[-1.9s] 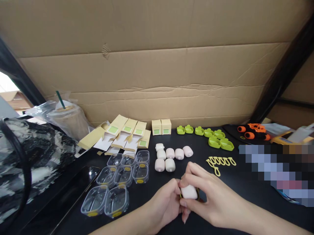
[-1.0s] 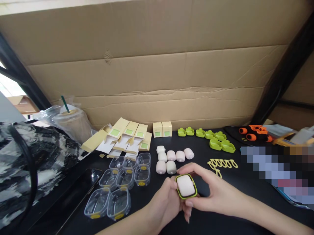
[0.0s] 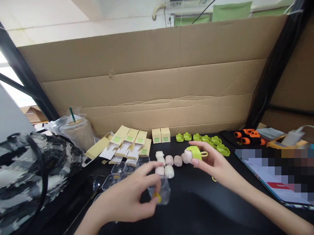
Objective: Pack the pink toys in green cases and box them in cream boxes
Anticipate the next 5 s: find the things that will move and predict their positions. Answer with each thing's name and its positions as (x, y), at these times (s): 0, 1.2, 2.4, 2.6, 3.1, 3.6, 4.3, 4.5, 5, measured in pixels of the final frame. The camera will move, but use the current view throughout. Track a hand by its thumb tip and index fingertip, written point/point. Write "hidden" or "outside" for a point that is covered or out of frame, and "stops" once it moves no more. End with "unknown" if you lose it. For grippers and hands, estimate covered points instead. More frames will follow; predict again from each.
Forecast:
green case lid: (195, 154) (182, 193) (192, 174) (189, 173) (185, 172) (183, 171) stops
clear plastic case base: (160, 191) (179, 205) (192, 182) (189, 181) (185, 180) (184, 179) (183, 180) (183, 180) hidden
cream box with green label: (119, 137) (119, 137) (119, 137) (120, 135) (119, 135) (118, 141) (135, 128) (165, 157) (176, 181)
left hand: (152, 199)/(158, 201) (189, 218)/(179, 182) (130, 134)/(126, 123) (124, 139)/(118, 134) (118, 141)/(115, 132) (120, 141)/(114, 137) (125, 126)/(114, 116) (153, 147)/(152, 138) (168, 195)/(169, 159)
right hand: (191, 159)/(189, 146) (188, 209)/(181, 192) (197, 180)/(194, 175) (195, 179)/(191, 174) (191, 178)/(185, 172) (189, 178)/(182, 170) (188, 179)/(187, 150) (187, 199)/(188, 153) (188, 205)/(189, 160)

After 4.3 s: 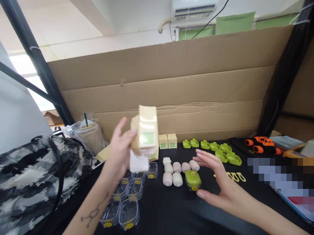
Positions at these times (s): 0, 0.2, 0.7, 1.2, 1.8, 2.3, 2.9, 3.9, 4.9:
cream box with green label: (146, 133) (176, 162) (187, 188) (191, 183) (186, 179) (185, 175) (186, 176) (187, 179) (187, 180)
left hand: (137, 130)/(126, 121) (164, 152)/(161, 143) (181, 202)/(179, 165) (195, 233)/(174, 161) (189, 204)/(181, 173) (187, 199)/(179, 171) (185, 196)/(181, 171) (192, 210)/(181, 175) (191, 208)/(183, 178)
right hand: (199, 187)/(197, 156) (200, 208)/(199, 159) (200, 215)/(200, 166) (205, 205)/(199, 171) (205, 202)/(198, 198) (206, 214)/(197, 203) (203, 205)/(197, 204) (201, 205)/(198, 191) (202, 202)/(198, 200)

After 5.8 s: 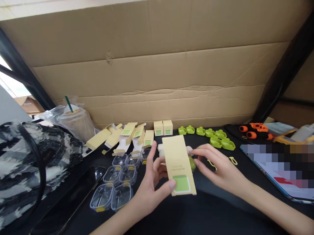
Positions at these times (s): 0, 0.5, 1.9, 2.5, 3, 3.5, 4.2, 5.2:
green case lid: (192, 163) (187, 163) (191, 169) (186, 171) (186, 184) (187, 185) (190, 184) hidden
cream box with green label: (179, 171) (194, 194) (195, 189) (193, 186) (194, 188) (193, 190) (192, 188) (190, 186)
left hand: (174, 180)/(157, 144) (183, 212)/(178, 182) (188, 202)/(177, 180) (185, 198)/(175, 178) (187, 205)/(181, 183) (187, 203)/(180, 180) (185, 210)/(178, 184) (182, 194)/(189, 173)
right hand: (197, 161)/(189, 156) (189, 168)/(186, 163) (194, 161)/(193, 166) (197, 169)/(191, 174) (193, 187)/(192, 188) (189, 178)/(188, 184) (196, 201)/(200, 180) (212, 195)/(194, 177)

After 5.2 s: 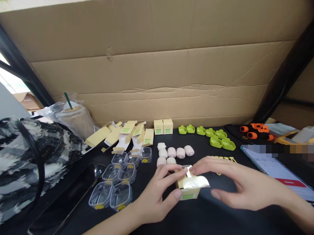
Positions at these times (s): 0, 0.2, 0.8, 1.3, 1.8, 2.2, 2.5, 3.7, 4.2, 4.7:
cream box with green label: (190, 185) (191, 185) (189, 183) (189, 184) (188, 184) (188, 184) (188, 186) (179, 122) (178, 124) (177, 126)
left hand: (181, 193)/(189, 173) (183, 198)/(184, 177) (183, 195)/(175, 166) (184, 196)/(183, 169) (185, 195)/(183, 170) (183, 195)/(183, 172) (183, 194)/(182, 173) (176, 180)/(176, 188) (177, 182)/(173, 196) (177, 186)/(173, 199)
right hand: (212, 195)/(194, 177) (205, 195)/(192, 167) (190, 165)/(186, 169) (189, 166)/(185, 166) (188, 167)/(184, 167) (186, 168)/(185, 168) (191, 186)/(184, 174) (184, 118)/(183, 115) unknown

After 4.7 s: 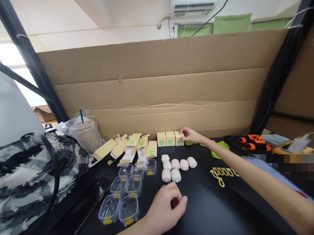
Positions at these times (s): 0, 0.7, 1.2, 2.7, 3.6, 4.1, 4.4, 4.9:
green case lid: (189, 142) (191, 142) (184, 188) (188, 185) (190, 193) (191, 192) (192, 195) (192, 198)
yellow loop strap: (221, 182) (221, 182) (221, 182) (191, 183) hidden hidden hidden (192, 194)
left hand: (184, 197)/(180, 211) (184, 196)/(182, 213) (181, 177)/(192, 182) (190, 190)/(192, 175) (195, 202)/(191, 180) (193, 194)/(190, 198) (195, 199)/(187, 201) (190, 197)/(188, 200)
right hand: (178, 135)/(177, 132) (191, 143)/(189, 138) (193, 206)/(189, 206) (192, 186)/(194, 187) (195, 191)/(195, 200) (194, 190)/(195, 198) (196, 194)/(194, 190) (194, 211)/(189, 185)

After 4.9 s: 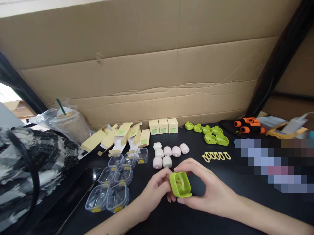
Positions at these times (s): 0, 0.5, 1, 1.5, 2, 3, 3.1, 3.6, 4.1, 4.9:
green case lid: (181, 185) (183, 185) (182, 189) (185, 178) (180, 180) (173, 180) (172, 180) (171, 184) (177, 189) (183, 199)
pink toy: (184, 149) (184, 149) (184, 149) (184, 149) (184, 149) (179, 173) (177, 176) (175, 178) (177, 182) (181, 192)
left hand: (177, 184)/(176, 187) (181, 179)/(179, 186) (184, 183)/(175, 185) (175, 174)/(180, 174) (179, 182)/(179, 179) (170, 170)/(183, 180) (168, 169)/(185, 187) (167, 170)/(186, 191) (171, 177)/(190, 186) (175, 189)/(175, 189)
right hand: (181, 198)/(176, 174) (183, 197)/(177, 176) (183, 200)/(178, 182) (191, 192)/(180, 165) (189, 158)/(180, 145) (178, 181)/(175, 166) (178, 187)/(172, 173) (179, 186)/(167, 173) (177, 191)/(165, 172) (185, 200)/(173, 193)

